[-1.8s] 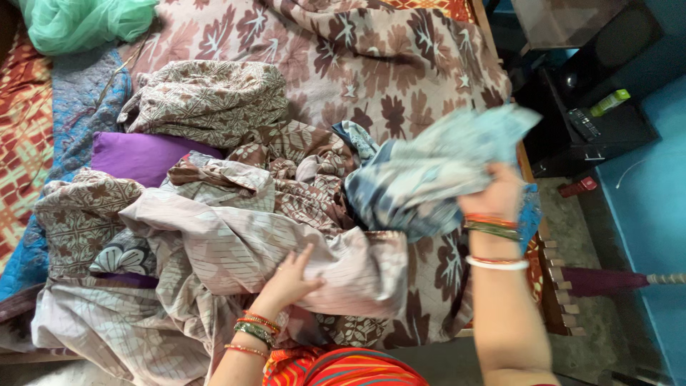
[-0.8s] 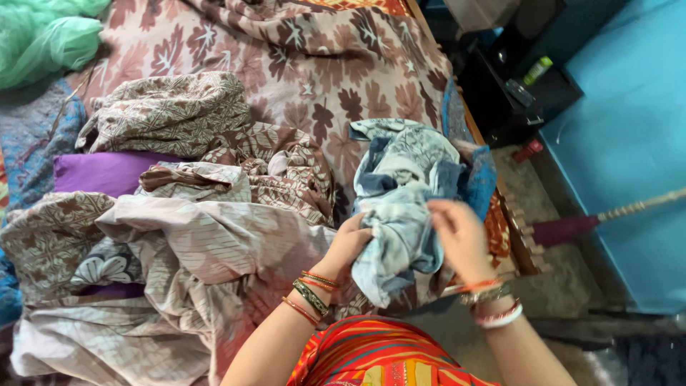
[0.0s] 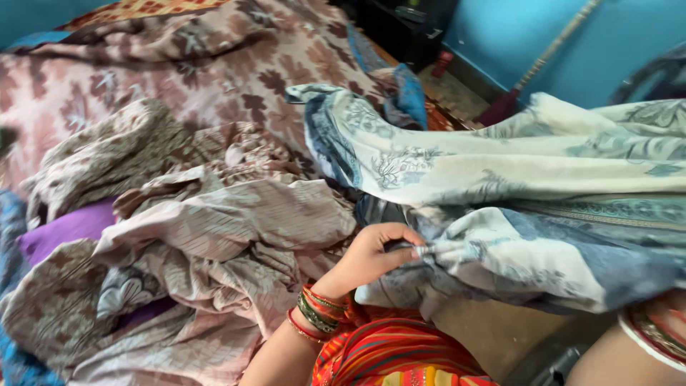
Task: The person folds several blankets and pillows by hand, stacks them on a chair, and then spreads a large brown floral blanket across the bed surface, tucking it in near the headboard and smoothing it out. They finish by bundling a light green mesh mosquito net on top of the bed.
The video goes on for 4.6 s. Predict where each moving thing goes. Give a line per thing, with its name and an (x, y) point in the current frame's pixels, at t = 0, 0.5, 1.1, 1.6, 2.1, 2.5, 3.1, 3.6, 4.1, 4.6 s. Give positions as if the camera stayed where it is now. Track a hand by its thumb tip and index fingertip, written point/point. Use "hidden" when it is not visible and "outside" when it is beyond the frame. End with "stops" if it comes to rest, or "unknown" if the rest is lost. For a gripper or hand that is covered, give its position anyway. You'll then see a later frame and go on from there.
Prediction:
blue and white printed cloth: (493, 198) (495, 222) (524, 211) (518, 195) (623, 225) (592, 241) (673, 236) outside outside outside
left hand: (410, 254)/(416, 244) (367, 188)/(375, 179) (423, 181)/(426, 173) (588, 230)/(608, 215) (499, 255)/(493, 225) (434, 225)/(428, 219) (659, 287)/(673, 215) (539, 227)/(533, 217) outside outside
right hand: (641, 203)/(640, 182) outside outside (562, 244)/(554, 231) outside outside (675, 242)/(661, 221) outside outside outside

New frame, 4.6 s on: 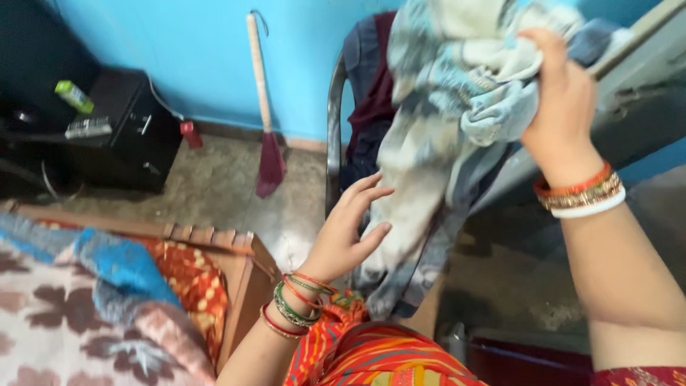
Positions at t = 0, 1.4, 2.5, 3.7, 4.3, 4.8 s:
blue and white printed cloth: (450, 129) outside stops
left hand: (388, 227)/(389, 188) (323, 383)/(315, 366) outside outside outside outside
right hand: (495, 91)/(527, 40) (380, 337)/(367, 326) outside unknown

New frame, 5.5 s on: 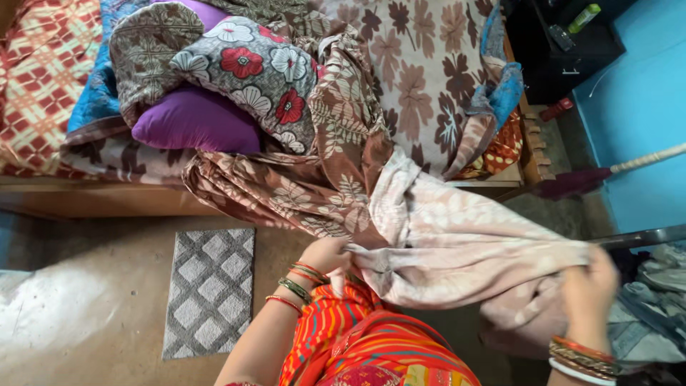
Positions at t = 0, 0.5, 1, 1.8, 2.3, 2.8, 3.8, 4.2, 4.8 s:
brown leaf-print sheet with pale pink border: (386, 204) (346, 203) (341, 200) (341, 188) (363, 142) (355, 164) (364, 148) (366, 148) (371, 159)
pale pink striped cloth: hidden hidden hidden hidden (326, 40) (326, 40) (329, 61) (334, 60) (324, 41)
left hand: (346, 256)/(344, 256) (421, 293)/(417, 283) (356, 231)/(366, 234) (321, 155)/(338, 134) (292, 91)/(294, 84) (280, 80)/(283, 76) (334, 90)/(333, 90) (335, 93)/(341, 90) (321, 59)/(315, 56)
right hand: (571, 253)/(570, 249) (429, 295)/(416, 271) (412, 267)/(397, 241) (386, 132)/(370, 118) (412, 36)/(402, 16) (339, 82)/(336, 80) (359, 76)/(357, 68) (360, 79)/(358, 70) (367, 98)/(369, 93)

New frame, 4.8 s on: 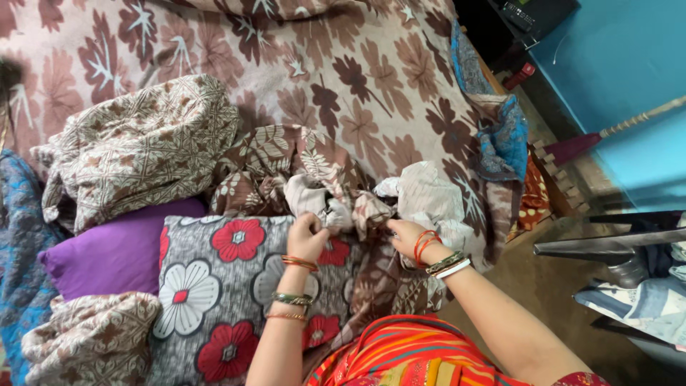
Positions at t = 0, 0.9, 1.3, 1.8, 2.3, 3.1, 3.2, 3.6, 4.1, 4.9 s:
brown leaf-print sheet with pale pink border: (375, 225) (363, 238) stops
pale pink striped cloth: (316, 204) (400, 313) outside outside outside outside outside outside outside outside
left hand: (322, 227)/(313, 229) (375, 324)/(369, 319) (461, 350)/(471, 346) outside outside outside outside outside outside outside
right hand: (392, 238)/(387, 226) (464, 294)/(446, 272) outside outside outside outside outside outside outside (654, 383)/(637, 367)

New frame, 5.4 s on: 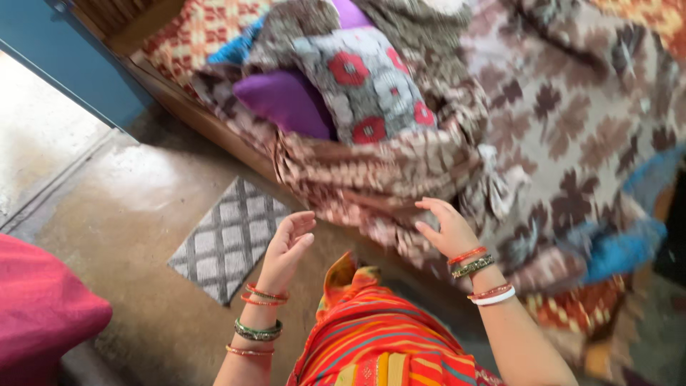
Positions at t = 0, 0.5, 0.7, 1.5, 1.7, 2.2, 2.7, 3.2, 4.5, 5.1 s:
grey pillow with red and white flowers: (367, 86) (367, 86) (367, 86) (368, 80) (383, 71) (522, 114) (505, 371) outside outside outside
left hand: (311, 238)/(311, 216) (290, 118)/(291, 106) (289, 85)/(293, 74) (301, 70)/(312, 67) (322, 79)/(333, 75) (361, 84)/(373, 96) (452, 213)/(458, 228) (542, 385)/(588, 357) outside outside
right hand: (418, 225)/(419, 204) (357, 115)/(369, 84) (346, 116)/(366, 85) (365, 115)/(371, 111) (415, 115)/(416, 110) (533, 174)/(544, 161) outside outside outside outside

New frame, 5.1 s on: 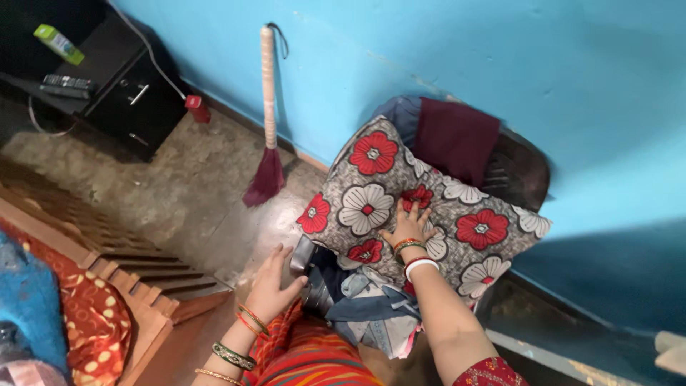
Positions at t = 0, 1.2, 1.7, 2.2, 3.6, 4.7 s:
grey pillow with red and white flowers: (418, 212) (370, 209) stops
left hand: (303, 280)/(289, 246) outside outside outside unknown
right hand: (380, 234)/(401, 199) outside outside outside outside outside

